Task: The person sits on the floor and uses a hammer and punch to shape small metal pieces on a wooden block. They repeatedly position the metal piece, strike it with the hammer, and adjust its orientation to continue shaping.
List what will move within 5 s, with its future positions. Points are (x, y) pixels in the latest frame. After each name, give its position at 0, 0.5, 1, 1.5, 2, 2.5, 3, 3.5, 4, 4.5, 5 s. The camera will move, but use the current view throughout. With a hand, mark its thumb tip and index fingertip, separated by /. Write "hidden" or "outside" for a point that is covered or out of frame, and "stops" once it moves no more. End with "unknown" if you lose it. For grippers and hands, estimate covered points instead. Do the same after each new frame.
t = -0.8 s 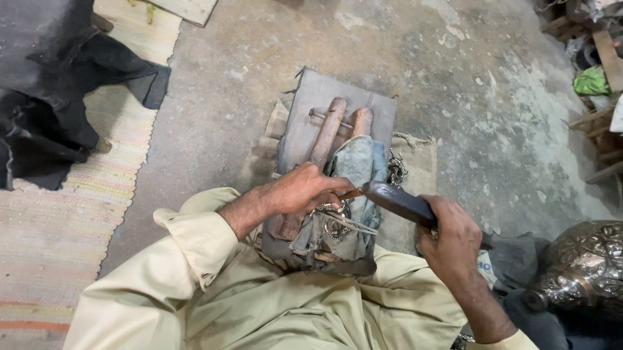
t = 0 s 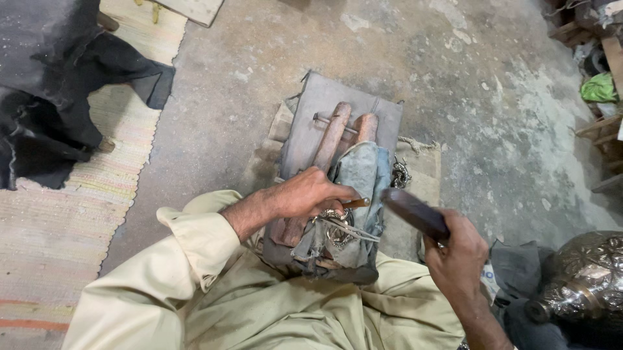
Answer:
dark wooden striking bar: (438, 227) (415, 267) (372, 284) (359, 276) (376, 263) (348, 228) (350, 229) (357, 228) (348, 227) (359, 225) (368, 236)
small brown punch: (352, 204) (284, 165) (258, 190) (295, 190) (291, 185) (273, 187) (285, 179) (289, 179) (302, 177) (283, 187) (302, 219)
shiny metal animal figurine: (336, 225) (336, 225) (336, 225) (336, 225) (327, 215) (318, 208) (318, 208) (323, 205) (317, 204) (328, 198) (328, 198)
grey holding cord: (352, 230) (336, 228) (326, 235) (313, 233) (318, 227) (320, 221) (325, 219) (331, 220) (328, 220) (323, 216) (334, 227)
left hand: (330, 210)/(359, 196) (286, 181)/(289, 164) (265, 208)/(264, 188) (305, 206)/(303, 186) (297, 202)/(295, 186) (277, 201)/(275, 178) (292, 191)/(292, 172) (294, 190)/(295, 173) (292, 181)/(298, 172) (279, 197)/(280, 199) (315, 234)/(303, 208)
right hand: (429, 230)/(440, 212) (397, 260)/(399, 259) (359, 271)/(370, 259) (346, 266)/(358, 254) (363, 256)/(366, 245) (321, 236)/(338, 220) (320, 234)/(340, 219) (323, 235)/(347, 221) (317, 239)/(347, 220) (330, 231)/(356, 221) (343, 237)/(354, 231)

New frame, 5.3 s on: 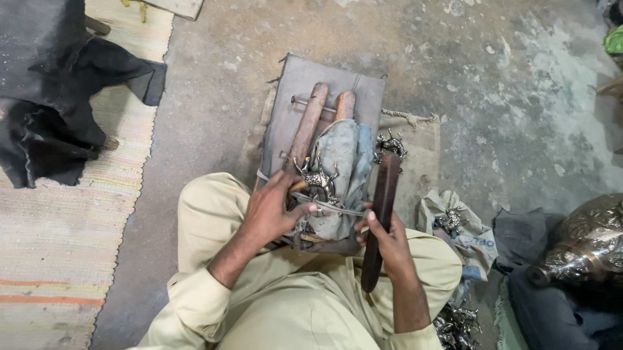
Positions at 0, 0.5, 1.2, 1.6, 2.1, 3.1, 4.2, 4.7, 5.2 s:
dark wooden striking bar: (380, 222) (376, 252) (381, 246) (396, 210) (415, 170) (425, 159) (435, 169) (420, 170) (447, 142)
small brown punch: (297, 186) (282, 170) (307, 171) (328, 181) (330, 188) (336, 185) (340, 191) (337, 180) (343, 178)
shiny metal animal figurine: (317, 181) (318, 187) (321, 195) (316, 188) (316, 181) stops
left hand: (310, 201)/(300, 180) (293, 184)/(290, 168) (318, 188)/(310, 172) (332, 196)/(322, 177) (334, 200)/(325, 185) (336, 199)/(333, 179) (337, 199)/(337, 183) (340, 184)/(335, 170) (343, 183)/(339, 173)
right hand: (371, 217)/(367, 210) (362, 238)/(363, 246) (375, 237)/(369, 234) (382, 222)/(383, 205) (411, 181)/(398, 154) (418, 168)/(425, 157) (432, 178)/(419, 157) (415, 183)/(418, 165) (437, 150)/(412, 134)

